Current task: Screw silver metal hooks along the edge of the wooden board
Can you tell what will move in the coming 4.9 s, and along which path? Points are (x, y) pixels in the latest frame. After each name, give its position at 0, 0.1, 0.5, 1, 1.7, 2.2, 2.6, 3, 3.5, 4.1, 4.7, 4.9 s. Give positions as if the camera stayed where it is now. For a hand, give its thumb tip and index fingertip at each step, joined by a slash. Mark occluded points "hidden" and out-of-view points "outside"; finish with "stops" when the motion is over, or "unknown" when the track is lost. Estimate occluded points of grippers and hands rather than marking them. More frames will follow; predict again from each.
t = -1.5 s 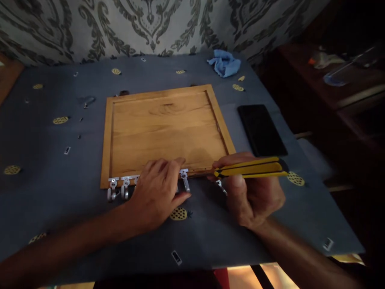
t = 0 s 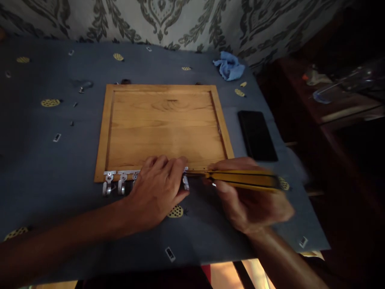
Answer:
yellow and black screwdriver: (229, 177) (233, 174) (249, 161) (234, 167) (240, 172) (230, 177) (226, 175) (210, 163) (216, 163) (216, 165) (217, 170) (217, 169)

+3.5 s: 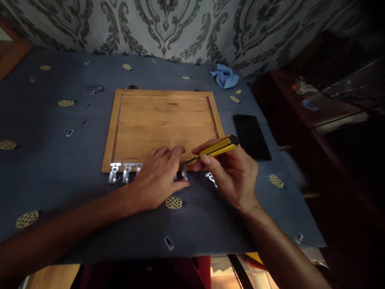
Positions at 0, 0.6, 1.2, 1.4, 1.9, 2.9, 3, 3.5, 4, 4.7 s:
yellow and black screwdriver: (210, 151) (210, 153) (212, 158) (211, 157) (228, 155) (212, 157) (211, 158) (211, 158) (225, 157) (214, 154)
right hand: (199, 155)/(199, 153) (195, 156)/(201, 156) (193, 158)/(205, 161) (194, 157)/(205, 157) (221, 153)/(213, 152) (199, 162)/(199, 162) (196, 162)/(198, 162) (192, 160)/(199, 159) (212, 157)/(211, 158) (201, 157)/(202, 156)

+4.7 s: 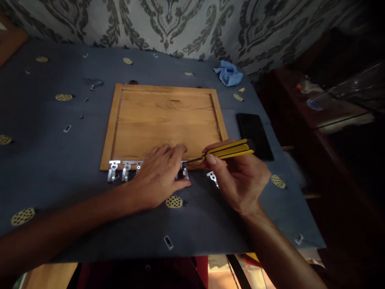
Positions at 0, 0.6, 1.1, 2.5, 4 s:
yellow and black screwdriver: (218, 153) (222, 155) (235, 159) hidden (245, 166)
right hand: (204, 155)/(204, 154) (211, 157)/(208, 158) (219, 161)/(217, 160) unknown

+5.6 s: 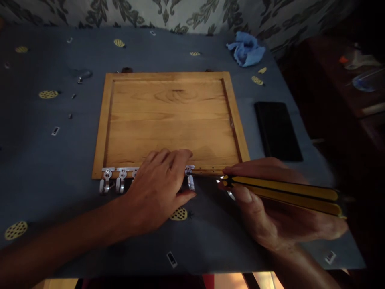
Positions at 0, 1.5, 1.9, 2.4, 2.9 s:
yellow and black screwdriver: (259, 187) (335, 179) (272, 169) (220, 147) (170, 106)
left hand: (190, 189)/(191, 161) (188, 191)/(191, 164) (168, 175)/(169, 160) (70, 139)/(75, 132) (47, 84)/(41, 76)
right hand: (226, 182)/(227, 177) (328, 161)/(299, 156) (255, 164)/(259, 155) (233, 139)/(217, 134) (194, 104)/(192, 109)

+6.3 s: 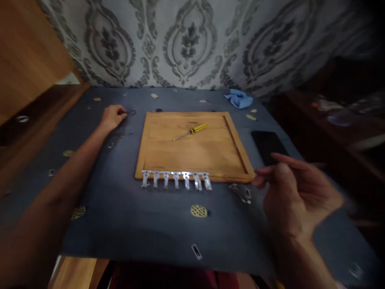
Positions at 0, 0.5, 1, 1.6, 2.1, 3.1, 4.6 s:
silver metal hook: (239, 193) (239, 193) (239, 197) (223, 177) (216, 167) (188, 190) (198, 174)
left hand: (130, 113)/(127, 113) (126, 113)/(125, 110) (158, 143)/(162, 141) (182, 203)/(170, 199) (182, 242)/(156, 254) (186, 189)/(194, 186) (192, 164)/(201, 158)
right hand: (277, 164)/(273, 157) (258, 198)/(255, 193) (246, 206)/(244, 212) (229, 178)/(233, 195) (222, 175)/(227, 189) (200, 202)/(199, 212) (207, 184)/(202, 188)

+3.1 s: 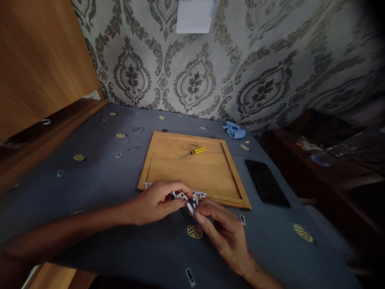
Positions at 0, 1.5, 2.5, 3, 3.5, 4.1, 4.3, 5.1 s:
silver metal hook: (187, 203) (197, 189) hidden hidden (178, 214) (179, 213) (181, 212) (223, 193)
left hand: (185, 201)/(192, 200) (192, 179)/(200, 175) (132, 130)/(130, 126) (138, 138)/(138, 137) (137, 137)/(138, 138) (142, 147)/(144, 148) (140, 144)/(143, 145) (172, 166)/(172, 167)
right hand: (197, 214)/(196, 225) (204, 199)/(199, 202) unknown

